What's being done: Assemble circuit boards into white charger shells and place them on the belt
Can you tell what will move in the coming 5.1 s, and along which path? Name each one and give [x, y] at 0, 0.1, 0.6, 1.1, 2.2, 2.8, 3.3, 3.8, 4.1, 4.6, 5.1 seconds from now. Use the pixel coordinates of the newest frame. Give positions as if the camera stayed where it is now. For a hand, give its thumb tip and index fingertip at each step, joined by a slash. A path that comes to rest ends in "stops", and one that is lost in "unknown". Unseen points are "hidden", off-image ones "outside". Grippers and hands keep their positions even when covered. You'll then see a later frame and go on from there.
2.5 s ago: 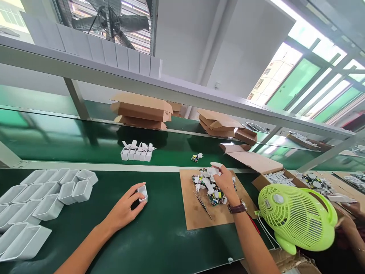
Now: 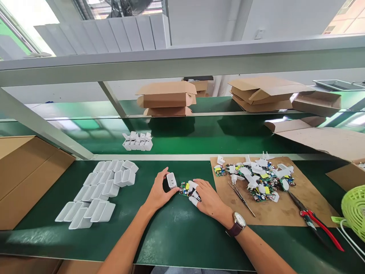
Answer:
white charger shell: [172, 180] [171, 179] [175, 185] [177, 186] [178, 185] [181, 183] [181, 181] [182, 184] [181, 187] stops
circuit board with white plug: [186, 189] [186, 189] [184, 186] [185, 186] [186, 186] [181, 181] [177, 178] [179, 182] stops
left hand: [175, 186]/[168, 168] [175, 184]/[167, 168] [177, 189]/[177, 174] [177, 189]/[178, 175] [178, 190]/[179, 176] [178, 188]/[176, 171] [177, 188]/[172, 169] [176, 189]/[170, 169] [172, 182]/[174, 179] stops
right hand: [193, 196]/[187, 186] [194, 195]/[187, 184] [193, 194]/[187, 181] [194, 195]/[185, 181] [195, 195]/[186, 183] [194, 189]/[187, 182] [187, 189]/[180, 183] [189, 190]/[181, 189] stops

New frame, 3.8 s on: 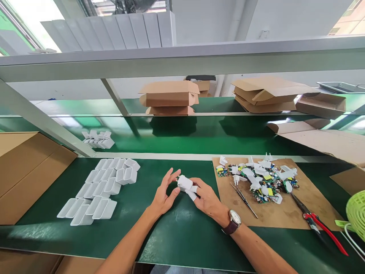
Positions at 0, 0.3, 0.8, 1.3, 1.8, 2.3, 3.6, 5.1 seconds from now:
white charger shell: [185, 183] [184, 186] [185, 187] [184, 186] [188, 188] [187, 188] [184, 188] [201, 165]
left hand: [178, 188]/[173, 169] [175, 182]/[177, 178] [175, 182]/[177, 178] [175, 182]/[177, 179] [185, 193]/[181, 177] [186, 193]/[179, 175] [189, 197]/[176, 172] [199, 172]/[195, 154]
right hand: [191, 190]/[184, 188] [189, 191]/[184, 185] [188, 191]/[184, 183] [188, 192]/[184, 186] [191, 184]/[186, 183] [190, 184]/[186, 184] [190, 185]/[186, 181] [188, 201]/[182, 198]

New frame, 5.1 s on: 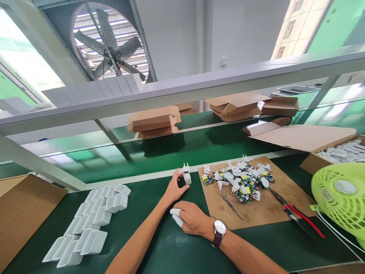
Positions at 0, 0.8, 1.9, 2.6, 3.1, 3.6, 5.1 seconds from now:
white charger shell: [120, 202] [152, 195] [166, 200] stops
circuit board with white plug: [206, 178] [207, 174] [178, 201] [172, 198] stops
left hand: [187, 185]/[182, 169] [151, 199]/[151, 200] [169, 208]/[164, 190] [168, 206]/[161, 188] [167, 205]/[164, 190] stops
right hand: [177, 216]/[171, 215] [202, 189]/[196, 187] [183, 206]/[175, 196] [181, 204]/[172, 191] [181, 207]/[170, 194] [182, 208]/[171, 195] [182, 206]/[171, 198]

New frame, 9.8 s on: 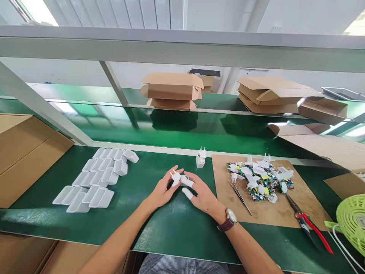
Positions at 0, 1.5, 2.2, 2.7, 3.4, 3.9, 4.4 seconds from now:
white charger shell: [180, 180] [185, 181] [185, 182] [185, 183] [191, 160] stops
white charger shell: [131, 156] [131, 156] [131, 156] [131, 156] [131, 156] [137, 155] [143, 154]
left hand: [178, 182]/[178, 166] [175, 183]/[176, 176] [183, 190]/[179, 171] [181, 189]/[179, 171] [191, 164]/[186, 149] [149, 155]/[148, 150] [145, 157]/[145, 151]
right hand: [186, 188]/[180, 179] [185, 187]/[182, 182] [189, 178]/[183, 176] [188, 179]/[181, 178] [201, 170]/[204, 157] [201, 175]/[199, 162] [217, 171]/[214, 158]

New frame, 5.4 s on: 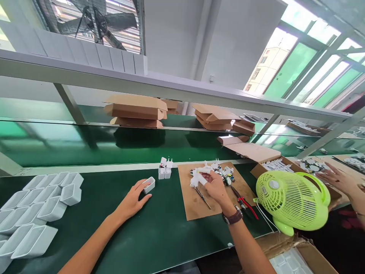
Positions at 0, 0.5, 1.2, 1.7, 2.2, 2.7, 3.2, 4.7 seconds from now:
white charger shell: [149, 184] [140, 189] [140, 190] [142, 189] [144, 189] [146, 191] stops
circuit board with white plug: [199, 179] [151, 201] [152, 201] [160, 183] [156, 187] stops
left hand: [147, 192]/[151, 183] [141, 192]/[143, 181] [144, 196]/[141, 180] [140, 195]/[142, 177] [146, 195]/[142, 177] [146, 196]/[149, 180] [147, 196]/[150, 180] [150, 197]/[150, 181]
right hand: [197, 176]/[196, 170] [170, 195]/[153, 189] [160, 202]/[152, 192] [165, 188]/[162, 176] [161, 194]/[160, 180] [162, 195]/[156, 182] stops

